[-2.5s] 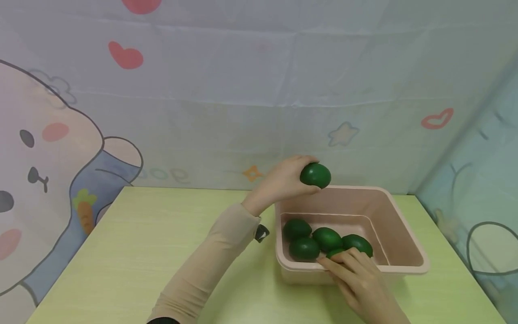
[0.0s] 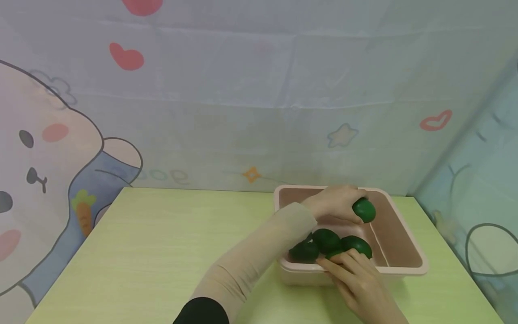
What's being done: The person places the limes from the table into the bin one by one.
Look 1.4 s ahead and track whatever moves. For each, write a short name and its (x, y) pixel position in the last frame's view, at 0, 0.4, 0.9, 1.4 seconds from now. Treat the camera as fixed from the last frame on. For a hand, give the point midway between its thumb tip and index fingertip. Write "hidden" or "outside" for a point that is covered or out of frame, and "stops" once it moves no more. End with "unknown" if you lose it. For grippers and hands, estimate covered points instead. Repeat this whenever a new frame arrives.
dark green lime: (363, 210) (356, 224) (342, 233) (342, 233)

